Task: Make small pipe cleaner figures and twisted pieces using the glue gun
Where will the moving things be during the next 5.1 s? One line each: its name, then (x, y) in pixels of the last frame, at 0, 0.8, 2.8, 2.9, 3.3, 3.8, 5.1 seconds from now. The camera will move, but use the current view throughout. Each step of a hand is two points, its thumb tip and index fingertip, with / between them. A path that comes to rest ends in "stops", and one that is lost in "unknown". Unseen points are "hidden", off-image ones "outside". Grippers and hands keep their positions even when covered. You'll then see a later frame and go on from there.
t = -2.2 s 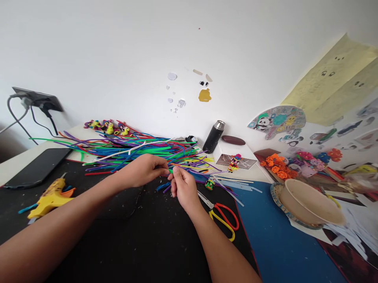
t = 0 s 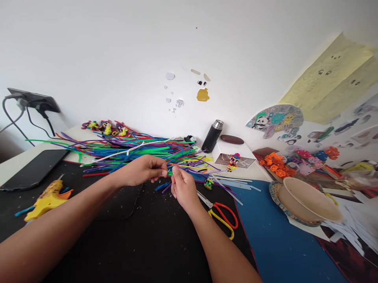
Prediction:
short green twisted pipe cleaner: (169, 172) (170, 173) (173, 166) (172, 166) (171, 167) (171, 171) (165, 165)
left hand: (170, 174)/(162, 179) (171, 173)/(171, 176) (168, 172)/(170, 176) (166, 171)/(170, 175) (165, 169)/(168, 176) (165, 168)/(169, 174) (164, 162)/(162, 163)

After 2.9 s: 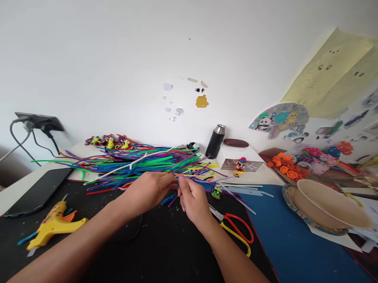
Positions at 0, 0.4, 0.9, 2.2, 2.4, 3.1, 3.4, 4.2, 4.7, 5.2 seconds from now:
short green twisted pipe cleaner: (177, 178) (176, 179) (176, 184) (170, 177) (176, 176) hidden hidden (166, 191) stops
left hand: (171, 184)/(175, 188) (169, 182)/(173, 189) (170, 182)/(174, 187) (169, 174)/(166, 176) (173, 180)/(171, 181) (193, 187)/(193, 190) (191, 182)/(188, 184) (162, 178)/(159, 179) (159, 182)/(155, 185) (158, 179)/(156, 183)
right hand: (180, 178)/(178, 195) (179, 179)/(178, 197) (180, 180)/(177, 198) (152, 211)/(148, 224) (139, 221)/(144, 228) (125, 239)/(132, 238) (125, 240)/(133, 238) (129, 238)/(142, 238) (137, 229)/(146, 231) (136, 233)/(145, 234)

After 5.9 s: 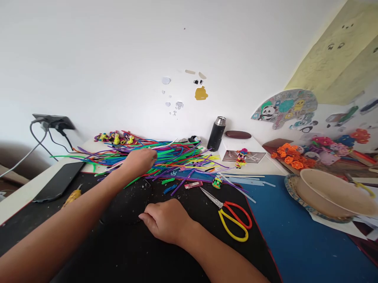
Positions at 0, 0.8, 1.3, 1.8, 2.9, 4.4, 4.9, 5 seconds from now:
left hand: (154, 158)/(153, 161) (146, 152)/(148, 153) (142, 153)/(141, 154) (130, 138)/(127, 140) (153, 157)/(153, 159) (151, 152)/(151, 153) (147, 147)/(146, 146) (146, 149)/(146, 147)
right hand: (140, 218)/(149, 219) (140, 219)/(148, 219) (140, 220)/(148, 221) (140, 222)/(148, 222) (137, 224)/(147, 222) stops

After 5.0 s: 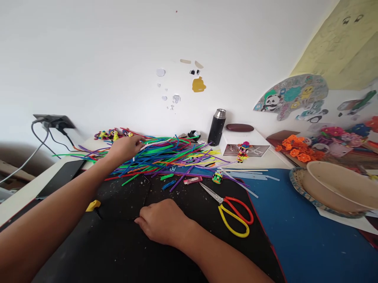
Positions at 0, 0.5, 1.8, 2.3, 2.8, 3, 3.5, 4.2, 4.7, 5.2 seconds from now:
long blue pipe cleaner: hidden hidden (163, 156) (182, 154) (178, 164) (179, 163) (182, 162) (162, 168) (157, 173) (159, 165)
left hand: (143, 145)/(143, 144) (137, 142)/(135, 145) (150, 158)/(148, 161) (164, 156)/(159, 160) (159, 170)/(153, 177) (157, 166)/(157, 167) (171, 155)/(166, 158) (167, 157)/(168, 160) (162, 154)/(162, 160) (156, 146)/(156, 150)
right hand: (135, 222)/(144, 220) (135, 223)/(145, 220) (135, 224)/(144, 221) (146, 194)/(148, 201) (177, 159)/(175, 167) (178, 159)/(177, 171) (180, 158)/(179, 170) (162, 175)/(166, 188) (157, 185)/(161, 196) (163, 173)/(165, 187)

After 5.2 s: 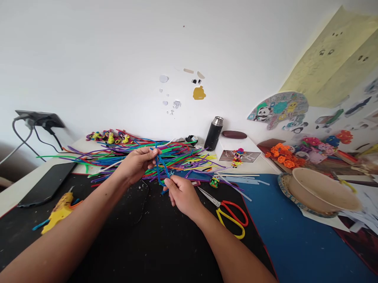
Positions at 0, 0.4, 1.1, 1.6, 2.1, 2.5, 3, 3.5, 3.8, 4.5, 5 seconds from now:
long blue pipe cleaner: (161, 170) (162, 169) (163, 169) (163, 168) (163, 167) (162, 168) (156, 179) (163, 193) (163, 186) (168, 188) (169, 185)
left hand: (161, 151)/(159, 155) (163, 151)/(158, 155) (164, 153)/(160, 156) (163, 152)/(159, 156) (160, 152)/(158, 156) (160, 155)/(159, 157) (164, 160)/(159, 163) (175, 174)/(168, 176) (171, 163)/(167, 165) (176, 172)/(173, 170) (174, 166)/(169, 168)
right hand: (164, 178)/(166, 192) (160, 185)/(163, 186) (160, 183)/(165, 190) (163, 182)/(166, 192) (165, 181)/(164, 191) (162, 182)/(164, 195) (161, 181)/(161, 192) (166, 176)/(166, 185) (173, 170)/(170, 180) (173, 169)/(170, 181) (173, 170)/(166, 184)

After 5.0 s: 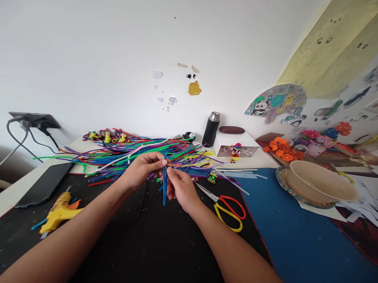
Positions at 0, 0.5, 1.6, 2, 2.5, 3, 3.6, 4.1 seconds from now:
long blue pipe cleaner: (165, 182) (158, 162) (156, 166) (155, 167) (157, 164) (158, 167) stops
left hand: (169, 162)/(164, 165) (158, 149)/(152, 151) (152, 149)/(149, 152) (154, 148)/(150, 153) (151, 145)/(147, 150) (155, 147)/(150, 152) (156, 147)/(152, 153) (156, 147)/(153, 153)
right hand: (168, 167)/(163, 181) (161, 172)/(158, 188) (159, 180)/(164, 193) (157, 182)/(162, 195) (157, 178)/(159, 189) (157, 182)/(160, 191) (154, 184)/(163, 192) (157, 182)/(162, 193)

